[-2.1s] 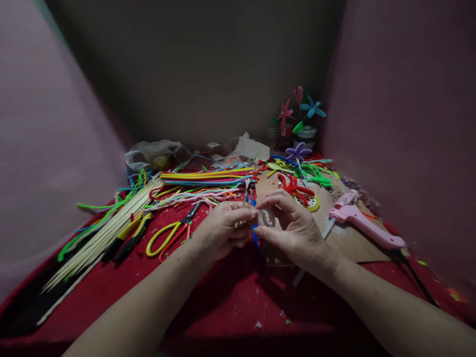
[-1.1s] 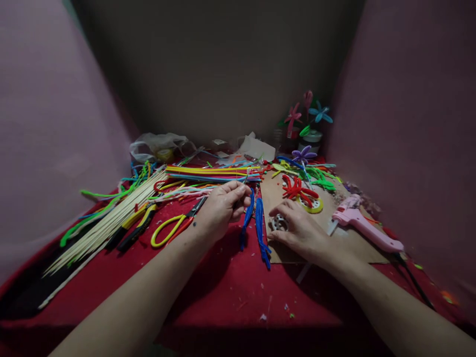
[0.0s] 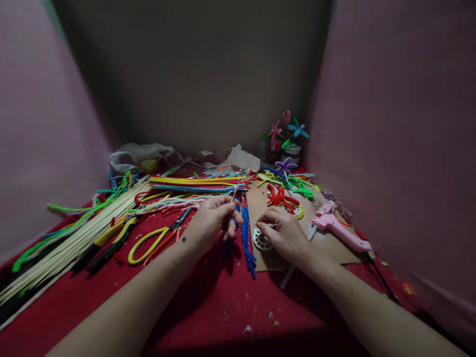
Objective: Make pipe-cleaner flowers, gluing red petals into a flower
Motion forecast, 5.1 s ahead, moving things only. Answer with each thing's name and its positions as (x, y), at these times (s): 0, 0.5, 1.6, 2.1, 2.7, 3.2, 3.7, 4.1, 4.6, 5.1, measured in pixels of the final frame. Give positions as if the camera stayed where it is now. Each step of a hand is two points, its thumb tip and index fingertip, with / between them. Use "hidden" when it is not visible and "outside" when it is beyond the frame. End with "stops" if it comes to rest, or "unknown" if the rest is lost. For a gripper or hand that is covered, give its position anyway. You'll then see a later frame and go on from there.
red pipe-cleaner petal: hidden hidden hidden (283, 196) (279, 198) (259, 221) (265, 223) (265, 227) (264, 221) (272, 197)
left hand: (237, 204)/(239, 208) (222, 213)/(219, 220) (231, 211)/(223, 218) (281, 291)/(280, 297) (276, 271)/(281, 280) (265, 235)/(269, 237) (268, 239)/(267, 247) (267, 236)/(267, 246) (264, 236)/(265, 247) (272, 246)/(273, 256)
right hand: (260, 223)/(259, 229) (262, 220)/(262, 229) (295, 180)/(292, 177) (294, 196)/(289, 193) (286, 196)/(280, 191) (270, 230)/(256, 222) (265, 210)/(260, 201) (262, 215)/(259, 206) (260, 217)/(256, 210) (276, 185)/(277, 186)

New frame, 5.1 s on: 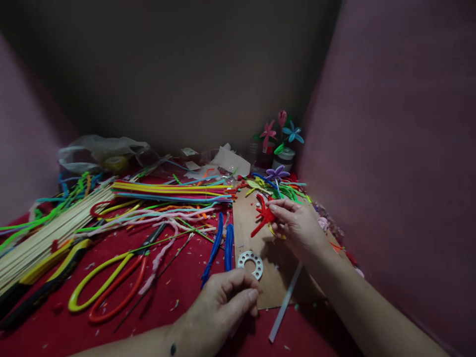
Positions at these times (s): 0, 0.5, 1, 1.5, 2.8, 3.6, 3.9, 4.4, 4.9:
red pipe-cleaner petal: (263, 220) (256, 221) (250, 224) (249, 229) (242, 229) (223, 218) (201, 205) (202, 207) (204, 209)
thin wire flower stem: (170, 263) (170, 263) (182, 253) (207, 243) (230, 225) (211, 214) (182, 204) (186, 207) (189, 209)
pink hot glue gun: (325, 227) (325, 227) (325, 227) (325, 227) (325, 247) (289, 223) (267, 208) (257, 233) (256, 235)
left hand: (260, 288)/(260, 296) (239, 283)/(247, 288) (179, 256)/(172, 261) (218, 238)/(212, 241) (235, 239)/(235, 251) (219, 229)/(226, 237) (197, 217)/(206, 224) (201, 217)/(202, 228) (203, 219)/(199, 236)
right hand: (268, 206)/(269, 206) (259, 207)/(260, 202) (261, 217)/(259, 211) (261, 227)/(256, 216) (322, 247)/(318, 225) unknown

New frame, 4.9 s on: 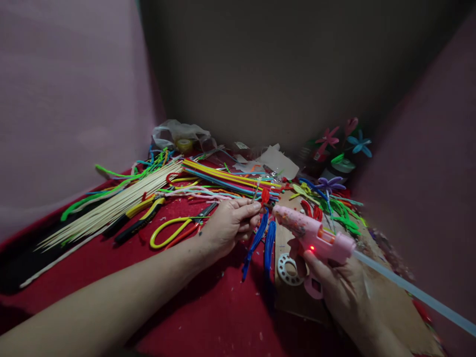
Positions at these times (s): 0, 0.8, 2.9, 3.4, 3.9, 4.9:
red pipe-cleaner petal: (265, 197) (265, 200) (267, 201) (267, 201) (270, 204) (299, 224)
thin wire flower stem: (256, 192) (257, 195) (258, 195) (257, 194) (262, 195) (284, 216)
pink hot glue gun: (316, 237) (317, 238) (319, 243) (324, 244) (376, 254) (409, 323)
left hand: (263, 206)/(257, 220) (263, 208)/(262, 220) (264, 208)/(265, 219) (263, 207)/(265, 220) (268, 210)/(270, 221) (290, 239)/(290, 254)
right hand: (302, 252)/(291, 250) (303, 254)/(292, 248) (303, 263)/(295, 250) (306, 261)/(298, 247) (360, 274)/(360, 255) (309, 270)/(297, 255)

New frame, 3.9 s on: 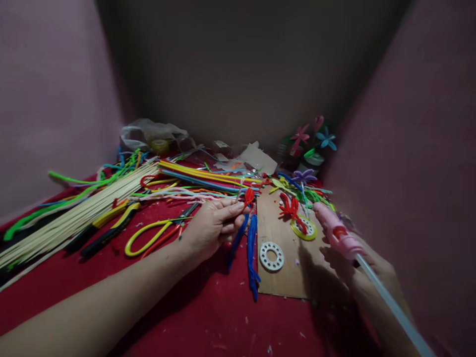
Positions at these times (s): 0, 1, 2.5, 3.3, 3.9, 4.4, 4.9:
red pipe-cleaner petal: (248, 198) (273, 214) (288, 219) (287, 220) (287, 223) (285, 220) (269, 201)
thin wire flower stem: (240, 191) (260, 208) (272, 225) (272, 228) (274, 229) (274, 232) (261, 210)
pink hot glue gun: (337, 232) (355, 281) stops
left hand: (246, 205)/(249, 215) (265, 228)/(267, 241) (268, 233)/(268, 245) (267, 240)/(267, 247) (271, 239)/(272, 254) (272, 241)/(267, 252) (259, 218)/(257, 229)
right hand: (327, 252)/(327, 236) (282, 253)/(274, 242) (276, 229)/(277, 227) (273, 231)/(275, 232) (271, 239)/(271, 238) (271, 242)/(265, 235) (315, 214)/(312, 211)

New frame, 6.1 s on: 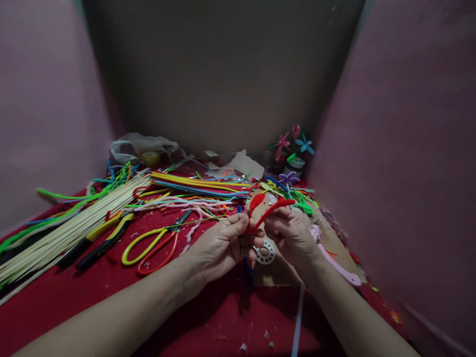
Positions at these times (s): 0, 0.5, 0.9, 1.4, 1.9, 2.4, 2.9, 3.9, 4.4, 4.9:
red pipe-cleaner petal: (256, 202) (264, 207) (268, 211) (253, 199) (247, 190) (229, 180) (235, 185) (236, 188) stops
red pipe-cleaner petal: (274, 209) (274, 215) (268, 228) (262, 211) (255, 204) (235, 193) (238, 195) (238, 199) stops
thin wire flower stem: (248, 211) (257, 218) (256, 221) (243, 207) (237, 197) (220, 186) (225, 190) (227, 192) stops
pink hot glue gun: (329, 258) (329, 258) (329, 258) (315, 249) (339, 240) (288, 205) (276, 210) (274, 213) stops
left hand: (251, 219)/(253, 226) (257, 224)/(259, 235) (258, 228)/(257, 239) (245, 212)/(245, 222) (238, 204)/(239, 215) (222, 191)/(222, 202) (225, 195)/(227, 205) (227, 197)/(229, 209) stops
right hand: (265, 222)/(267, 219) (275, 215)/(275, 213) (272, 227)/(272, 222) (330, 259)/(324, 232) (331, 259)/(326, 246) (284, 218)/(271, 223) (272, 220)/(272, 237) (268, 224)/(271, 241) (268, 231)/(266, 242) (266, 228)/(260, 212)

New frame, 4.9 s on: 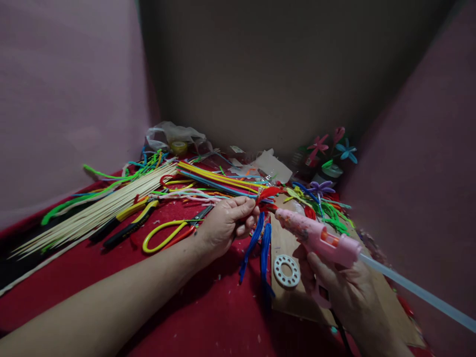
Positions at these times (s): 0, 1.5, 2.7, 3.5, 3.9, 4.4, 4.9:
red pipe-cleaner petal: (270, 192) (271, 192) (273, 192) (287, 201) (297, 212) (299, 208) (294, 209)
red pipe-cleaner petal: (269, 206) (269, 206) (274, 207) (294, 220) (308, 234) (320, 241) (317, 238)
thin wire flower stem: (258, 196) (259, 196) (261, 196) (272, 206) (278, 220) (289, 227) (287, 228)
pink hot glue gun: (321, 238) (322, 242) (356, 273) (389, 297) stops
left hand: (256, 202)/(256, 216) (257, 202)/(258, 216) (261, 205)/(260, 217) (272, 214)/(271, 230) (281, 228)/(281, 243) (285, 231)/(286, 246) (284, 234)/(284, 247)
right hand: (303, 249)/(292, 224) (306, 259)/(303, 273) (356, 297)/(350, 278) (311, 265)/(299, 255) (289, 240)/(291, 236) (292, 247)/(293, 240) (289, 242)/(293, 240)

